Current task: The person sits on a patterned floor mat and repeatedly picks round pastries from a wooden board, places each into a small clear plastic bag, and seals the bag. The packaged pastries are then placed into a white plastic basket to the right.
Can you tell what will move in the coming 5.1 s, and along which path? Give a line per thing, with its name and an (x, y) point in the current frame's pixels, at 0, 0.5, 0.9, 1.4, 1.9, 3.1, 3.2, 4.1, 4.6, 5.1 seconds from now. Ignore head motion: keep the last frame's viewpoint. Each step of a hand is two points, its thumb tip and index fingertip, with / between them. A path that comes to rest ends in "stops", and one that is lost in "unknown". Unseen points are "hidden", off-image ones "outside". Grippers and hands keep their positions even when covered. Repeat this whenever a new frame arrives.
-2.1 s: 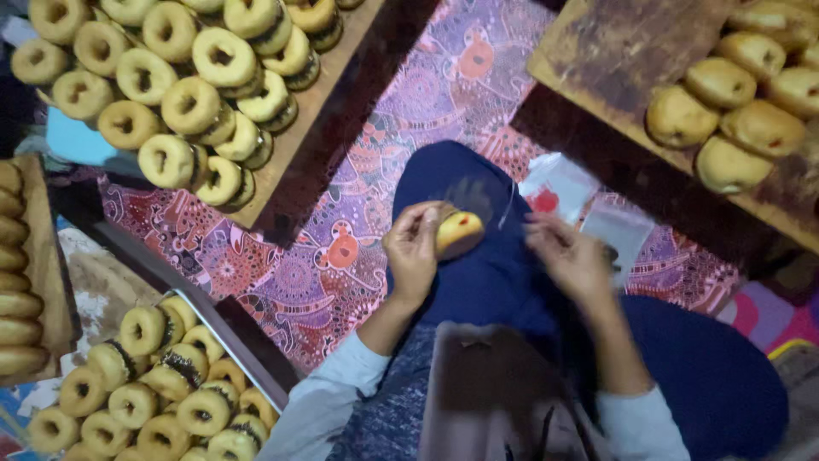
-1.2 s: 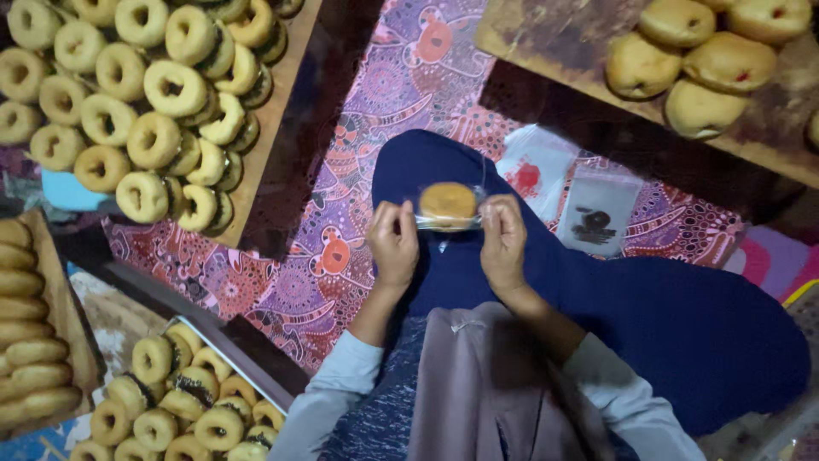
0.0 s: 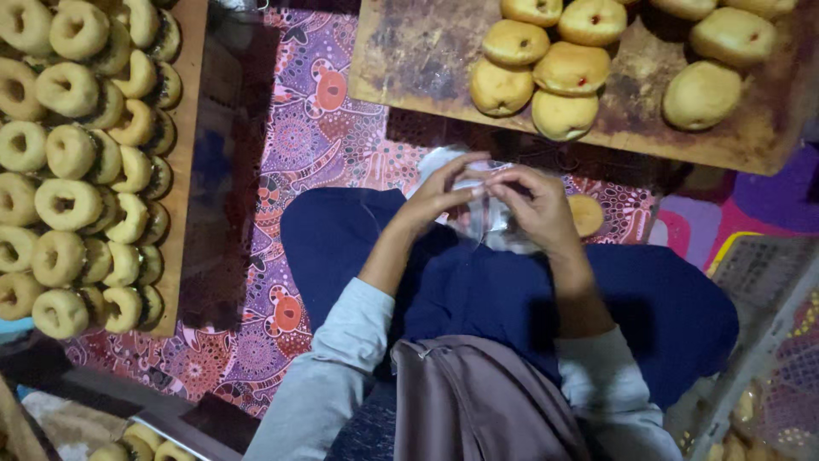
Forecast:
round filled pastry: (701, 95) (701, 95) (701, 95) (701, 95) (647, 139) (335, 321) (321, 329) (353, 315) (360, 273) (584, 207)
clear bag with red logo: (486, 205) (539, 207) (578, 197) (578, 169) (524, 111) (352, 294) (339, 303) (362, 298) (367, 269) (582, 207)
left hand: (481, 192)/(486, 159) (527, 186)/(532, 183) (546, 174)/(545, 166) (568, 162)/(546, 112) (492, 83)/(511, 80) (323, 282)/(331, 273) (309, 288)/(316, 276) (303, 285)/(326, 276) (327, 292)/(333, 291) (461, 170)/(466, 160)
right hand: (499, 192)/(498, 185) (608, 180)/(623, 148) (620, 198)/(626, 184) (571, 209)/(595, 170) (612, 162)/(670, 133) (356, 305)/(352, 296) (334, 314)/(327, 305) (371, 272)/(357, 273) (399, 265)/(406, 271) (609, 182)/(615, 178)

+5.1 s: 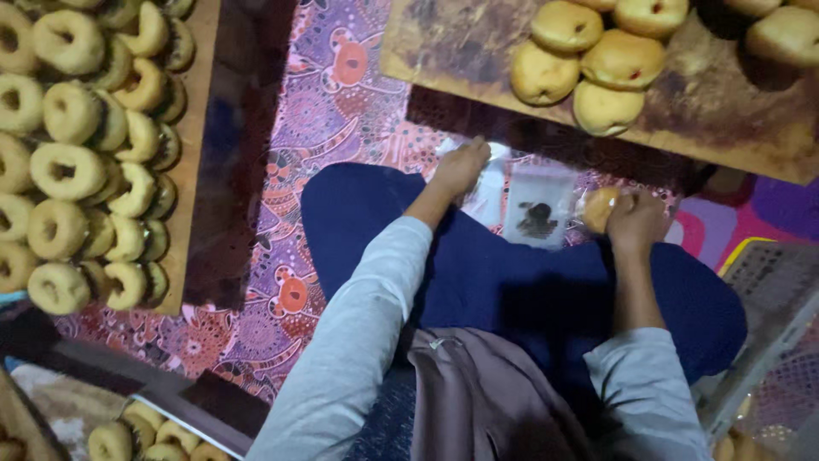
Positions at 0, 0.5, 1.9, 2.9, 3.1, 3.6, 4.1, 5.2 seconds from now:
round filled pastry: (786, 36) (786, 36) (578, 129) (336, 319) (337, 322) (319, 295) (308, 299) (330, 277)
clear bag with red logo: (476, 173) (497, 183) (574, 113) (344, 297) (345, 307) (329, 291) (314, 279) (338, 270)
left hand: (482, 162)/(488, 152) (490, 178)/(479, 136) (521, 90)/(571, 77) (324, 278)/(331, 265) (331, 285)/(334, 273) (285, 292)/(294, 279) (294, 316)/(284, 302) (301, 280)/(311, 296)
right hand: (630, 185)/(636, 182) (505, 181)/(505, 171) (566, 158)/(630, 111) (346, 300)/(341, 288) (341, 284)/(323, 263) (367, 299)/(360, 277) (346, 314)/(343, 277) (365, 253)/(373, 260)

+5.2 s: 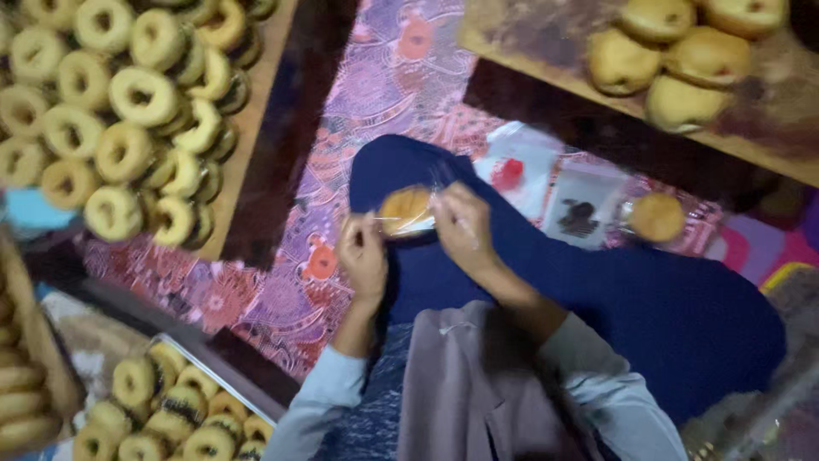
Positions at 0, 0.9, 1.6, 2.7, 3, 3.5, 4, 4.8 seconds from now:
round filled pastry: (406, 211) (646, 214) outside hidden hidden hidden hidden hidden
clear bag with red logo: (407, 211) (643, 213) outside hidden hidden hidden hidden hidden
clear bag with dark logo: hidden hidden hidden (597, 203) (592, 202) (586, 199) (653, 161) (725, 135)
left hand: (370, 215)/(376, 234) (620, 213)/(606, 217) outside (588, 185)/(590, 177) (580, 191)/(589, 181) (575, 191)/(580, 178) (646, 146)/(651, 105) (710, 213)/(701, 209)
right hand: (437, 197)/(442, 207) (651, 210)/(677, 185) outside (781, 405)/(780, 404) (785, 435)/(775, 432) (769, 255)/(784, 254) (679, 173)/(680, 164) (742, 175)/(788, 132)

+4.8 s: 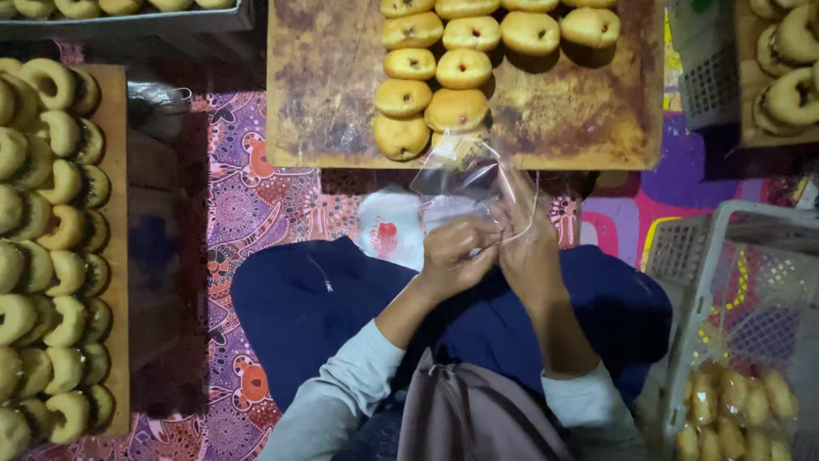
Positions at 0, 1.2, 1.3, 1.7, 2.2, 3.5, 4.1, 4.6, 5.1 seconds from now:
round filled pastry: (590, 27) (448, 144) (448, 133) (314, 269) (248, 419) (364, 300) (479, 207) (576, 107) (576, 107)
clear bag with dark logo: (476, 186) (452, 146) (462, 140) (336, 259) (268, 385) (375, 294) (330, 322) (378, 290) (502, 225)
left hand: (501, 250)/(488, 253) (406, 118)/(431, 93) (440, 148)/(425, 109) (335, 291)/(335, 281) (248, 356)/(250, 341) (348, 293)/(355, 278) (279, 324)/(290, 317) (379, 286)/(373, 279) (520, 207)/(517, 206)
right hand: (501, 215)/(507, 174) (439, 172)/(479, 116) (439, 163)/(479, 110) (366, 272)/(361, 252) (246, 383)/(225, 377) (422, 283)/(423, 265) (483, 229)/(499, 184) (575, 141)/(610, 125) (544, 226)/(563, 201)

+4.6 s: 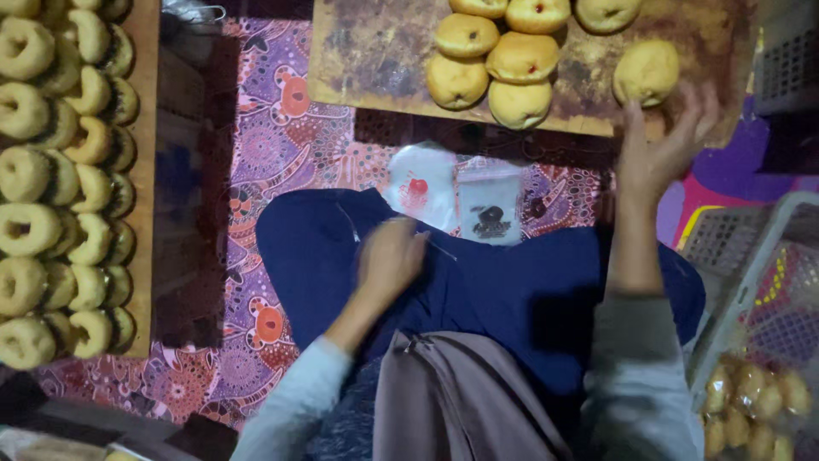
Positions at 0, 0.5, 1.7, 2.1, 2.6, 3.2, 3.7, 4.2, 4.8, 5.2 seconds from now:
round filled pastry: (646, 72) (646, 72) (646, 72) (646, 72) (633, 94) (532, 148) (317, 317) (258, 379) (287, 347) (300, 361)
clear bag with dark logo: (403, 250) (532, 200) hidden hidden hidden hidden hidden hidden hidden hidden
clear bag with dark logo: hidden hidden (593, 211) (631, 192) (561, 160) (541, 154) (302, 341) (236, 385) (265, 342) (293, 354)
left hand: (405, 245)/(399, 238) (554, 183)/(551, 182) (577, 193)/(571, 189) (596, 198)/(599, 190) (493, 108)/(497, 105) (507, 166)/(513, 126) (335, 322)/(327, 314) (274, 322)/(280, 316) (296, 350)/(287, 337) (299, 314)/(308, 310)
right hand: (632, 116)/(673, 102) (574, 205)/(597, 182) (603, 208)/(598, 201) (610, 202)/(615, 182) (608, 113)/(687, 93) (505, 176)/(560, 131) (356, 303)/(352, 291) (287, 351)/(284, 341) (340, 325)/(329, 294) (326, 294)/(316, 293)

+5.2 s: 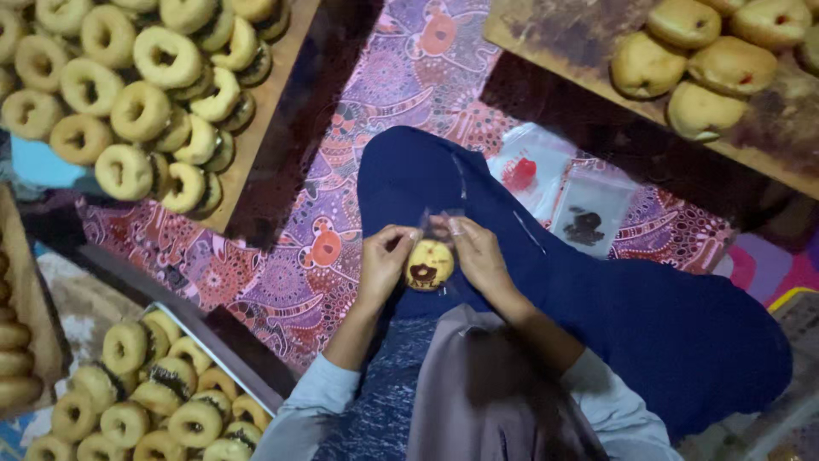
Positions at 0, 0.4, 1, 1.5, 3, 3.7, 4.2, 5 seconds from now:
round filled pastry: (429, 264) (465, 215) (680, 254) stops
round filled pastry: (704, 111) (704, 111) (704, 111) (704, 111) (715, 117) (649, 114) (532, 145) (434, 249)
clear bag with dark logo: (433, 254) (462, 215) (680, 254) stops
clear bag with red logo: hidden hidden (549, 173) (578, 171) (630, 139) (648, 103) (539, 141) (438, 235)
left hand: (408, 228)/(415, 229) (447, 223)/(448, 227) (546, 151)/(557, 141) (585, 153)/(576, 131) (600, 88)/(598, 76) (662, 155)/(632, 113) (550, 224)/(565, 189) (411, 222)/(418, 214)
right hand: (452, 218)/(437, 215) (497, 217)/(503, 217) (657, 200)/(671, 183) (593, 164)/(587, 157) (695, 130)/(760, 118) (631, 145)/(701, 92) (549, 173)/(560, 128) (472, 186)/(464, 167)

